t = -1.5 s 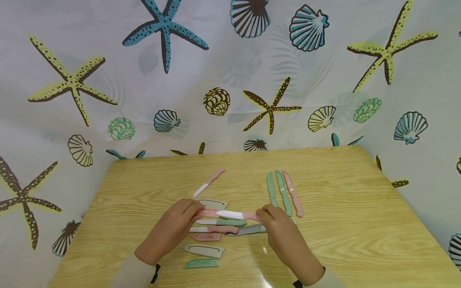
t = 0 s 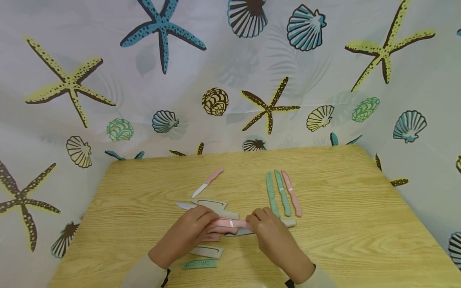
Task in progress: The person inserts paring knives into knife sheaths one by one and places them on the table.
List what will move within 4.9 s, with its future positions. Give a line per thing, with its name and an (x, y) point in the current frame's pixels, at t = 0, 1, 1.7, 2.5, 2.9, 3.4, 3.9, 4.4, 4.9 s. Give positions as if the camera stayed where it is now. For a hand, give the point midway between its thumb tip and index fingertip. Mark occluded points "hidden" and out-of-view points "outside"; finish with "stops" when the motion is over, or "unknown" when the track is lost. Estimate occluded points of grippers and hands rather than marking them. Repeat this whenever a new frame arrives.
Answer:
pink paring knife: (235, 224) (301, 187) stops
pink knife sheath: (219, 222) (296, 176) stops
pink knife sheath: hidden hidden (174, 234) (174, 234) (174, 234) (173, 224) (181, 220) stops
left hand: (219, 218) (188, 214) (184, 216) (177, 232) (177, 232) (179, 221) (184, 218) stops
right hand: (251, 221) (305, 199) (303, 198) (291, 208) (286, 212) (261, 213) (225, 222) stops

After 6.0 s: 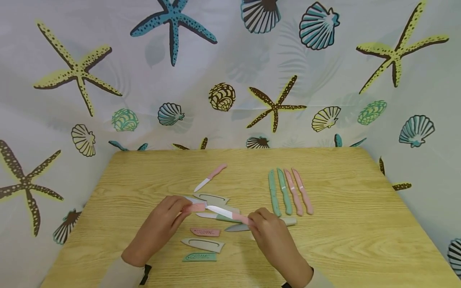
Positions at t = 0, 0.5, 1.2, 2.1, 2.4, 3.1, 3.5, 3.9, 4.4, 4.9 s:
pink paring knife: (233, 215) (231, 217) (224, 222) (309, 188) stops
pink knife sheath: (193, 208) (195, 210) (209, 218) (303, 177) (310, 178) stops
left hand: (194, 207) (197, 208) (211, 212) (208, 212) (209, 212) (206, 216) (209, 214) (211, 214) (212, 222) (213, 228)
right hand: (249, 220) (248, 221) (242, 223) (313, 199) (318, 198) (315, 200) (312, 192) (286, 203) (272, 220) (268, 225)

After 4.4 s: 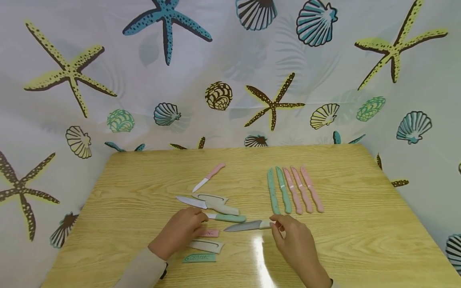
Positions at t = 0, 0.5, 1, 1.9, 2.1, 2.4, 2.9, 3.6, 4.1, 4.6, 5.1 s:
pink paring knife: (209, 177) (209, 177) (209, 177) (209, 177) (209, 177) (209, 177) (209, 177) (210, 175) (212, 175) (217, 178) (230, 181)
pink knife sheath: (205, 233) (206, 233) (206, 232) (200, 219) (197, 221) (196, 221) (194, 222) (194, 222) (191, 222) (192, 223) (196, 220)
left hand: (211, 222) (211, 228) (210, 228) (203, 219) (199, 219) (198, 220) (197, 221) (196, 221) (193, 222) (195, 222) (199, 219)
right hand: (270, 220) (267, 225) (262, 227) (238, 195) (232, 187) (224, 185) (217, 181) (218, 179) (221, 177) (226, 182) (242, 187)

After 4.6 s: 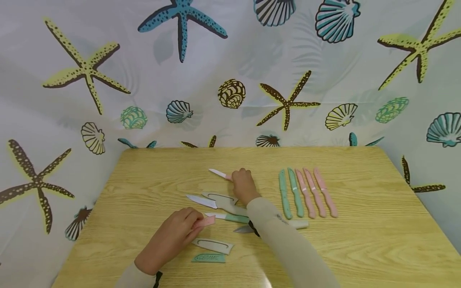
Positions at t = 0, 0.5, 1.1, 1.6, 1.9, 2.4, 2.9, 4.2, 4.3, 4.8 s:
pink paring knife: (228, 178) (242, 181) (255, 219) (252, 224) (249, 226) (250, 225) (253, 224) (244, 228) (247, 227) (301, 196)
pink knife sheath: (203, 222) (207, 220) (214, 217) (216, 221) (215, 221) (212, 218) (213, 220) (230, 227) (232, 225) (288, 185)
left hand: (206, 221) (210, 219) (216, 216) (219, 220) (219, 220) (217, 217) (217, 220) (234, 224) (235, 223) (218, 220)
right hand: (237, 181) (253, 187) (270, 220) (267, 226) (264, 227) (265, 227) (266, 226) (260, 227) (262, 227) (309, 203)

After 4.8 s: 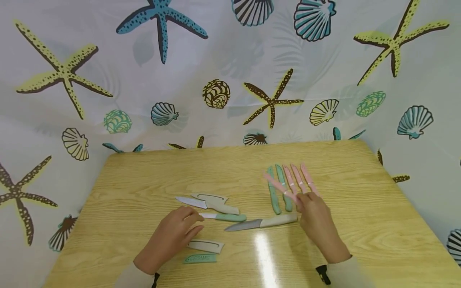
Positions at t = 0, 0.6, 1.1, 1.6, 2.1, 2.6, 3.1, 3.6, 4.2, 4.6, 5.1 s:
pink paring knife: (287, 193) (322, 178) (320, 181) stops
pink knife sheath: (274, 182) (316, 166) (313, 170) stops
cream-handled steel knife: (261, 223) (261, 223) (261, 223) (261, 223) (261, 223) (261, 223) (261, 223) (261, 223) (261, 223) (265, 232) (262, 223)
cream knife sheath: (205, 246) (205, 246) (205, 246) (205, 246) (204, 245) (205, 242) (205, 237) (203, 221) (203, 216) stops
left hand: (207, 220) (206, 236) (203, 237) (204, 237) (206, 240) (207, 237) (207, 230) (205, 217) (204, 212) stops
right hand: (296, 199) (323, 188) (323, 192) (321, 185) (293, 187) (276, 205) (273, 212) (269, 218) (266, 223) (269, 228) (270, 223)

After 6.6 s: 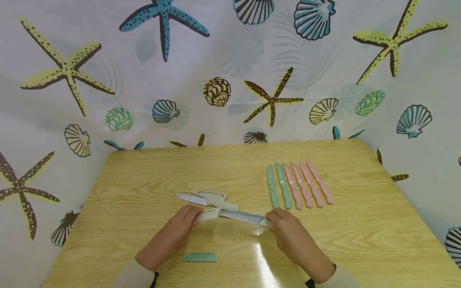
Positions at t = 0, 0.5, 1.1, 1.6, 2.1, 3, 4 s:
cream-handled steel knife: (261, 220) (262, 220) (248, 225) (244, 223) (286, 198) (332, 182) (332, 182)
cream knife sheath: (203, 216) (204, 216) (219, 223) (225, 220) (267, 187) (323, 169) (323, 168)
left hand: (204, 213) (205, 213) (218, 216) (225, 215) (219, 209) (212, 221) (200, 224)
right hand: (267, 222) (268, 221) (257, 223) (252, 223) (288, 200) (332, 190) (327, 175)

